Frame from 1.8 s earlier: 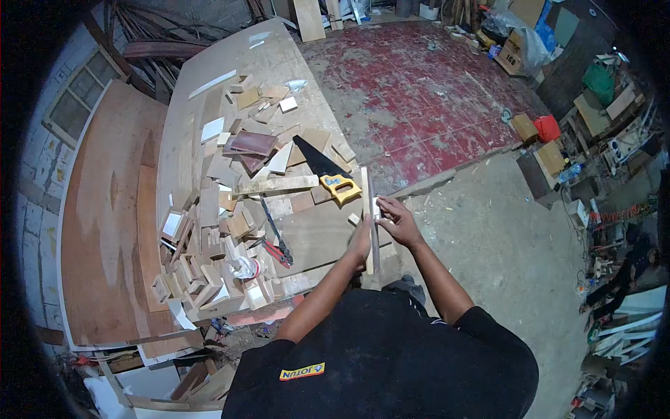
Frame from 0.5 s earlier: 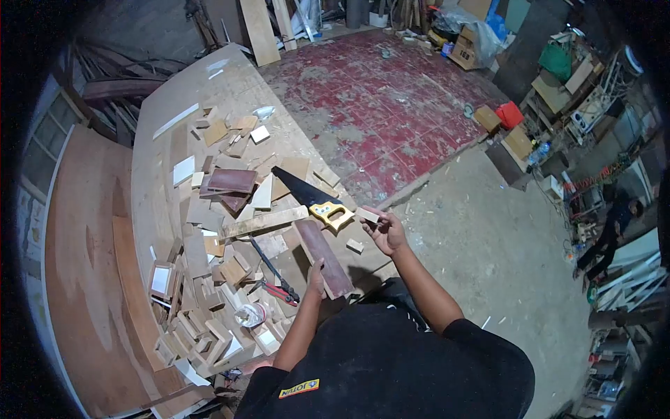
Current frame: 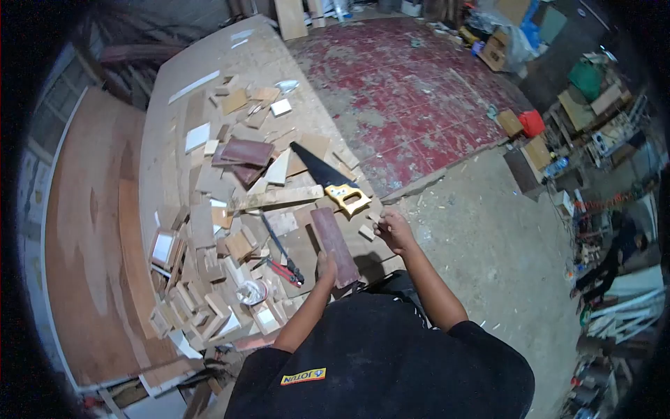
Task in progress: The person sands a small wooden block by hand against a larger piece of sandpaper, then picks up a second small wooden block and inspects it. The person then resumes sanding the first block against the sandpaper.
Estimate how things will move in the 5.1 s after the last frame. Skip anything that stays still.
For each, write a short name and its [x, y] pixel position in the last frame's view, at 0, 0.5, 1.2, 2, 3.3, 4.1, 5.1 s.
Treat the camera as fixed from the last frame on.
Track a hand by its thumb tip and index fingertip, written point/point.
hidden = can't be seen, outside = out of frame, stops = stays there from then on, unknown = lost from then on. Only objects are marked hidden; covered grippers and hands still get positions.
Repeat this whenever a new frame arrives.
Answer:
small wooden block: [375, 218] [354, 234] [343, 239] [339, 243] [336, 239] [335, 239] hidden
left hand: [330, 250]/[328, 250] [334, 255]/[328, 252] [340, 262]/[316, 240] [343, 264]/[316, 237] [345, 263]/[317, 236] [343, 265]/[317, 236] [339, 266]/[315, 236]
right hand: [381, 220]/[378, 213] [354, 238]/[347, 231] [344, 240]/[338, 232] [341, 247]/[344, 241] [340, 248]/[335, 230] [344, 250]/[335, 235] [342, 256]/[337, 240]

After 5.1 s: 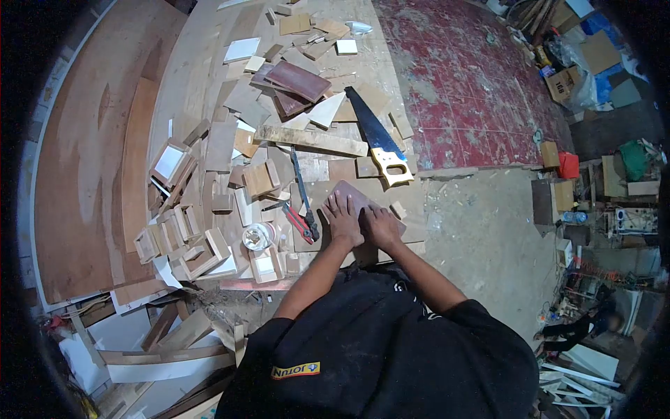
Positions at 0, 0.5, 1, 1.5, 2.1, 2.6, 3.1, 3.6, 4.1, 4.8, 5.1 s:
small wooden block: hidden hidden [376, 178] [396, 186] [383, 189] [379, 200] [370, 202] [376, 200] stops
left hand: [360, 235]/[346, 196] [361, 236]/[347, 197] [364, 233]/[351, 201] [371, 215]/[363, 194] [377, 193]/[380, 189] [368, 196]/[371, 195] [361, 206]/[362, 205] [364, 209]/[364, 210] [363, 207]/[359, 210] [371, 216]/[368, 204] [370, 215]/[368, 205]
right hand: [367, 225]/[367, 207] [369, 220]/[368, 204] [370, 192]/[381, 162] [389, 200]/[403, 173] [384, 206]/[390, 180] [385, 198]/[381, 183] [378, 197]/[381, 187] [378, 202]/[383, 189] [377, 206]/[383, 196] stops

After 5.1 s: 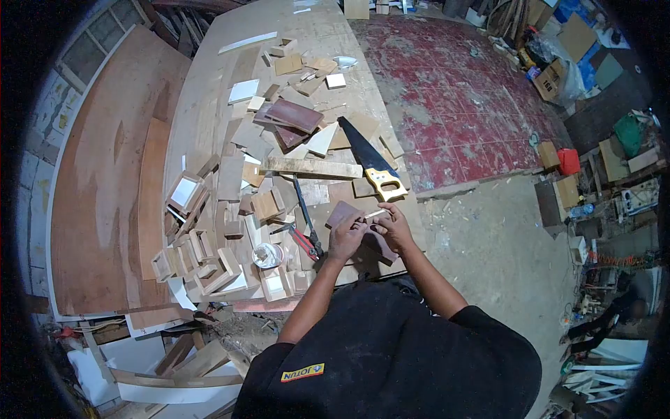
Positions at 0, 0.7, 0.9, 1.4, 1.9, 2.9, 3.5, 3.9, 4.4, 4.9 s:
small wooden block: [374, 214] [372, 224] [375, 222] [375, 228] [375, 229] [368, 227] [360, 220] [391, 246] [379, 235] [354, 208]
left hand: [364, 226]/[362, 216] [366, 224]/[365, 219] [369, 225]/[367, 219] [369, 224]/[367, 218] [368, 226]/[367, 220] [370, 249]/[343, 214] [370, 251]/[344, 216] [373, 250]/[344, 214] [374, 249]/[344, 215] [366, 251]/[345, 215]
right hand: [376, 219]/[378, 205] [372, 230]/[372, 220] [376, 225]/[372, 220] [378, 223]/[372, 218] [377, 226]/[375, 218] [371, 231]/[373, 228] [363, 224]/[365, 220] [392, 248]/[397, 246] [379, 237]/[385, 236] [356, 211]/[361, 211]

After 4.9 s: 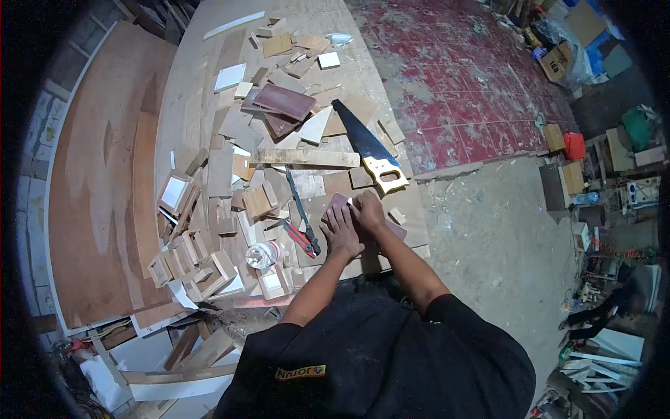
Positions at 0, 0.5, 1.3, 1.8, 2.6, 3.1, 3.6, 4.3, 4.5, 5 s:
small wooden block: [351, 202] [364, 214] [369, 205] [369, 207] [363, 208] [362, 212] [390, 237] [378, 228] [379, 229] [374, 225]
right hand: [354, 205]/[359, 204] [365, 217]/[371, 218] [369, 206]/[369, 190] [375, 210]/[366, 196] [362, 212]/[362, 201] [362, 216]/[365, 210] [394, 241]/[396, 236] [383, 232]/[386, 229] [383, 233]/[387, 231] [380, 230]/[382, 228]

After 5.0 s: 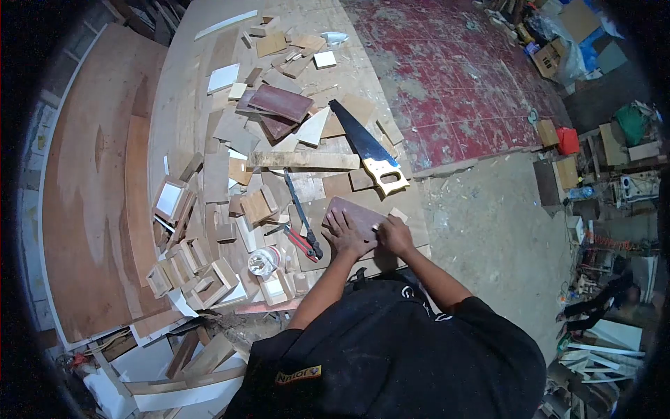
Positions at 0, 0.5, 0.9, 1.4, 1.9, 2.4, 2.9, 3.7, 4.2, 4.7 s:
small wooden block: [376, 227] [350, 208] [377, 225] [398, 235] [371, 223] [353, 211] [356, 213] [378, 213] [380, 217] [363, 216]
left hand: [375, 243]/[342, 210] [364, 243]/[341, 211] [375, 242]/[342, 210] [378, 243]/[342, 210] [373, 242]/[341, 210] [365, 243]/[342, 211] [370, 242]/[341, 213] [377, 238]/[341, 209] [377, 240]/[341, 210] [361, 242]/[341, 211]
right hand: [382, 232]/[384, 230] [355, 211]/[358, 211] [380, 229]/[383, 227] [401, 240]/[405, 237] [376, 227]/[379, 224] [356, 216]/[359, 213] [360, 216]/[362, 213] [378, 220]/[371, 201] [385, 213]/[376, 200] [362, 218]/[366, 216]

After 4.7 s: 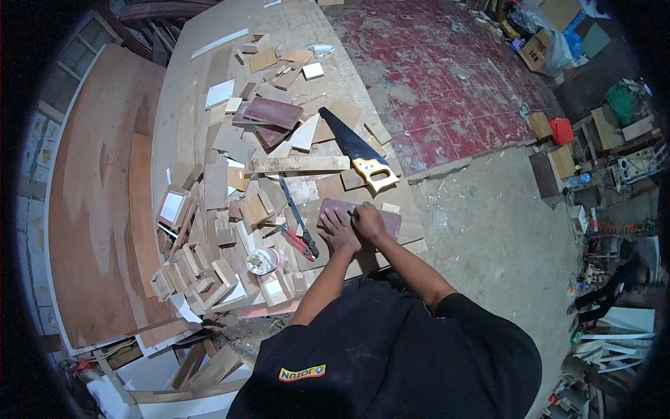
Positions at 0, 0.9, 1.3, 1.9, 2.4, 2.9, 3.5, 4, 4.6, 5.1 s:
small wooden block: [355, 213] [382, 219] [392, 219] [384, 219] [384, 217] [380, 215] [382, 217] [380, 218] [390, 224] [395, 226]
left hand: [356, 239]/[335, 210] [373, 236]/[334, 210] [372, 237]/[335, 210] unknown
right hand: [355, 215]/[359, 213] [382, 221]/[387, 219] [393, 220]/[393, 216] [387, 220]/[383, 207] [388, 213]/[382, 202] [382, 214]/[377, 207] [387, 210]/[370, 210] [385, 213]/[377, 205] [389, 222]/[386, 214] [390, 227]/[392, 215]

